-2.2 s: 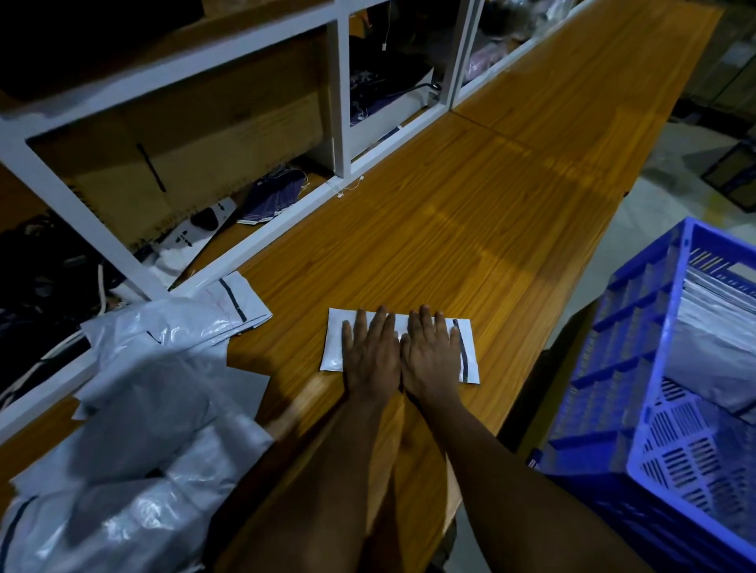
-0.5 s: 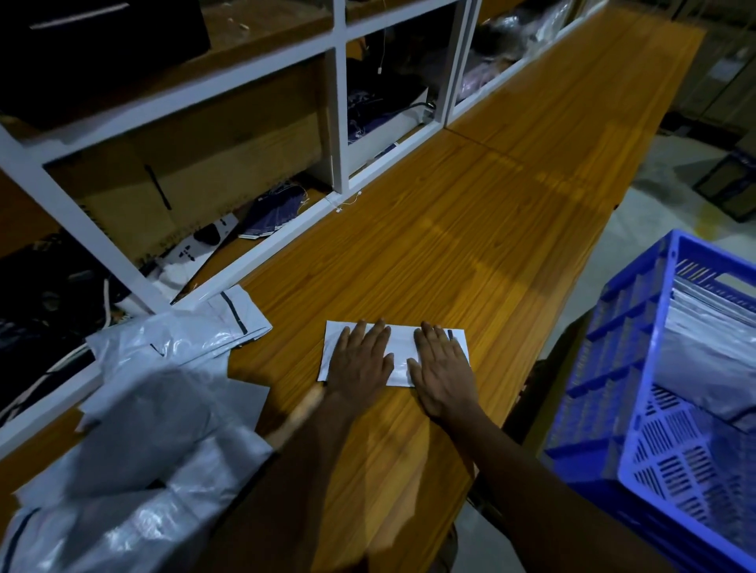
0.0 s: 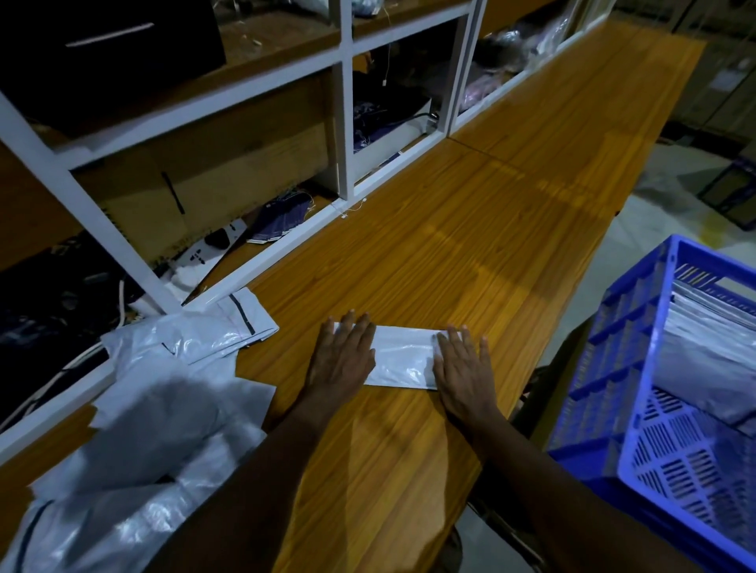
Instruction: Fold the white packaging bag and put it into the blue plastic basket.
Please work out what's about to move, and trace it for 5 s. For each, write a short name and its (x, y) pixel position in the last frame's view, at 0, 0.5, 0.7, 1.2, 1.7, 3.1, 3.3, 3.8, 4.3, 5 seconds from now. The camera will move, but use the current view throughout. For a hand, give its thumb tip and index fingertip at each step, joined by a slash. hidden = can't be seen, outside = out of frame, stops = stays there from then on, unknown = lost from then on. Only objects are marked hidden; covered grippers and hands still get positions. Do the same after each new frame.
white packaging bag with black stripe: (399, 357) (400, 357) (403, 358) (399, 358) (402, 358) (431, 339) (479, 330) (733, 351) (727, 374) (692, 368)
left hand: (369, 354)/(365, 324) (386, 349)/(380, 339) (372, 347)/(363, 332) (392, 376)/(392, 348) (379, 349)/(368, 336) (407, 305)/(407, 290) (443, 295)/(436, 285) (745, 284)/(712, 279) (736, 323)/(717, 320) (671, 380)/(710, 322)
right hand: (440, 352)/(445, 345) (417, 351)/(425, 338) (441, 356)/(446, 339) (400, 358)/(406, 341) (439, 357)/(444, 334) (445, 308)/(446, 315) (507, 283)/(500, 299) outside outside (698, 387)/(732, 346)

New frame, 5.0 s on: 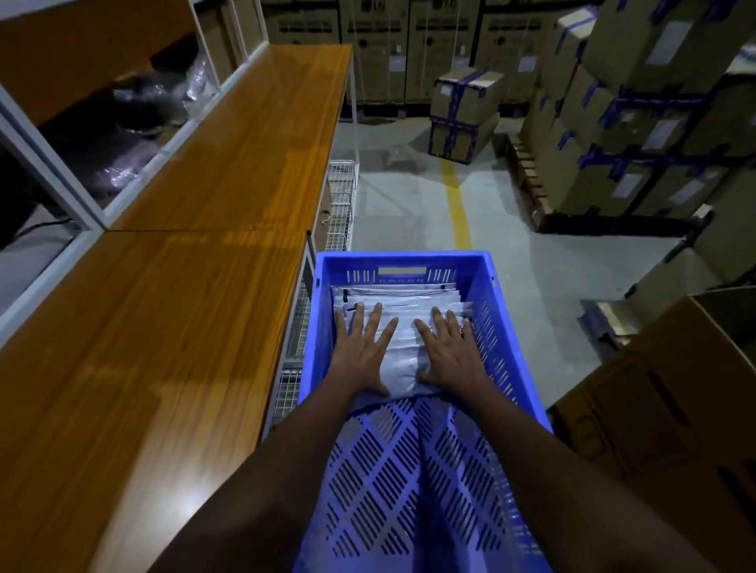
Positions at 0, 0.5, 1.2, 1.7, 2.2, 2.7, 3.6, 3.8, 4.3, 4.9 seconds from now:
white packaging bag with black stripe: (402, 360) (403, 350) (393, 398) stops
left hand: (389, 386)/(389, 314) (373, 367)/(382, 303) (346, 372)/(331, 330) outside outside outside outside outside outside outside
right hand: (416, 373)/(420, 321) (422, 367)/(422, 305) (373, 371)/(391, 331) outside outside outside outside outside outside outside

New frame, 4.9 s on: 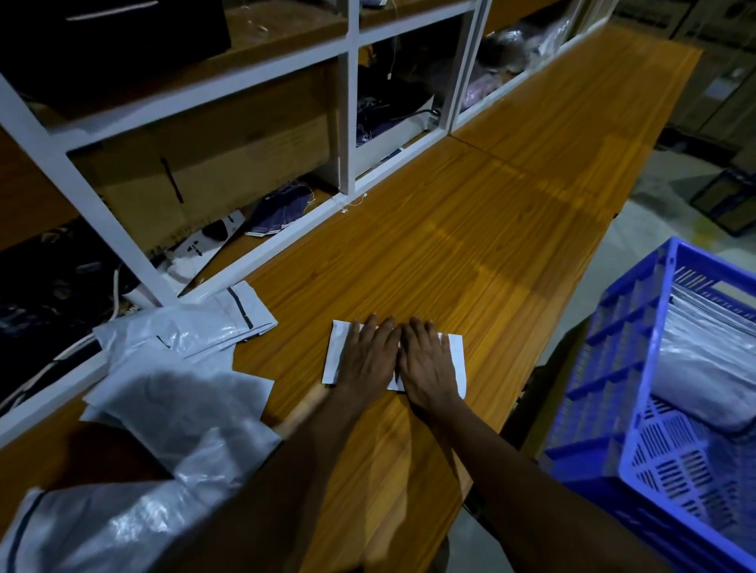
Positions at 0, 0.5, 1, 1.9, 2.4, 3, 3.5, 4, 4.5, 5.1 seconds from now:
left hand: (394, 360)/(391, 337) (396, 357)/(392, 332) (395, 344)/(391, 324) (399, 378)/(371, 313) (394, 351)/(377, 309) (411, 350)/(404, 332) (406, 348)/(396, 333) (381, 350)/(368, 315) (371, 373)/(352, 331) (370, 363)/(347, 331)
right hand: (400, 347)/(406, 335) (400, 354)/(407, 330) (402, 342)/(410, 321) (404, 382)/(432, 324) (436, 359)/(444, 329) (421, 348)/(428, 322) (414, 350)/(429, 320) (414, 349)/(423, 317) (370, 350)/(378, 332) (398, 339)/(421, 324)

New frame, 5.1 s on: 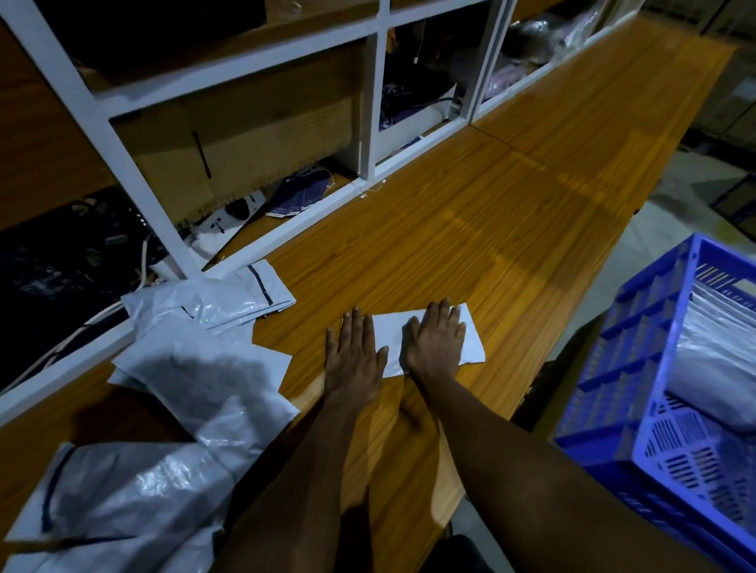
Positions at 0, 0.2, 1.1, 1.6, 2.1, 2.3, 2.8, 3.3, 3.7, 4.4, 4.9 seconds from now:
white packaging bag: (408, 340) (407, 341) (417, 341) (420, 343) (415, 340) (416, 341) (415, 339) (418, 349) (418, 348) (422, 338) (501, 313)
left hand: (386, 343)/(363, 312) (385, 344)/(364, 312) (434, 335)/(422, 317) (400, 317)/(377, 291) (402, 329)/(404, 302) (407, 336)/(415, 316) (409, 357)/(392, 305) (409, 368)/(377, 307) (396, 397)/(400, 372) (395, 358)/(400, 348) (485, 269)/(479, 263)
right hand: (413, 322)/(436, 309) (421, 320)/(441, 304) (445, 335)/(474, 322) (443, 333)/(469, 318) (435, 322)/(436, 312) (413, 342)/(417, 321) (424, 355)/(445, 310) (434, 383)/(462, 323) (443, 384)/(444, 379) (449, 360)/(454, 348) (534, 276)/(526, 284)

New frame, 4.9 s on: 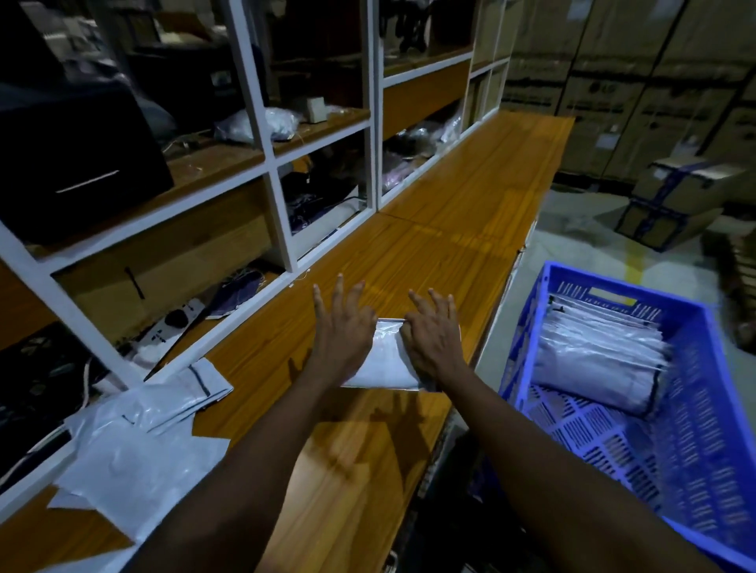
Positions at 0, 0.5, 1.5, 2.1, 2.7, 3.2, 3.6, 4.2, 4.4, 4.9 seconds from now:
white packaging bag: (387, 354) (544, 329) (592, 376) (596, 359) (601, 365) (595, 381) stops
white packaging bag: (132, 482) (132, 482) (132, 482) (132, 482) (132, 482) (132, 482) (132, 482) (144, 482) (173, 486) (279, 462)
left hand: (369, 323)/(366, 320) (516, 298)/(521, 293) (580, 371)/(582, 343) (566, 370)/(587, 317) (571, 369)/(590, 318) (486, 354)/(476, 331) (281, 438)/(273, 416) (194, 516)/(179, 475) (209, 525)/(194, 485) (311, 487)/(298, 441)
right hand: (405, 320)/(409, 328) (574, 298)/(564, 311) (591, 385)/(610, 343) (599, 379)/(622, 331) (604, 378)/(627, 338) (511, 358)/(519, 342) (302, 436)/(308, 409) (218, 496)/(227, 471) (245, 474)/(252, 450) (327, 436)/(338, 421)

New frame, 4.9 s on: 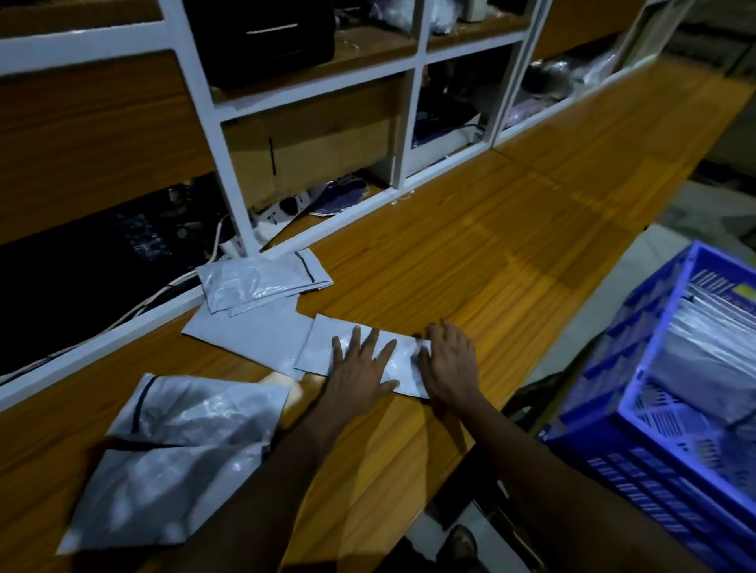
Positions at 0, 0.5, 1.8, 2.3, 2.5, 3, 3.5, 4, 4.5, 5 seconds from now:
white packaging bag: (369, 357) (408, 350) (428, 340) (430, 338) (430, 337) (425, 332) (436, 328) stops
left hand: (395, 386)/(388, 345) (409, 355)/(409, 335) (439, 315)/(439, 296) (428, 313)/(422, 299) (427, 313)/(421, 300) (413, 316)/(402, 287) (404, 327)/(398, 296) (405, 322)/(397, 293) stops
right hand: (421, 347)/(429, 338) (439, 347)/(447, 329) (444, 314)/(450, 300) (445, 315)/(457, 304) (445, 311)/(457, 301) (446, 309)/(454, 287) (403, 324)/(405, 305) (425, 311)/(435, 295) (434, 305)/(444, 291) (450, 302)/(464, 292)

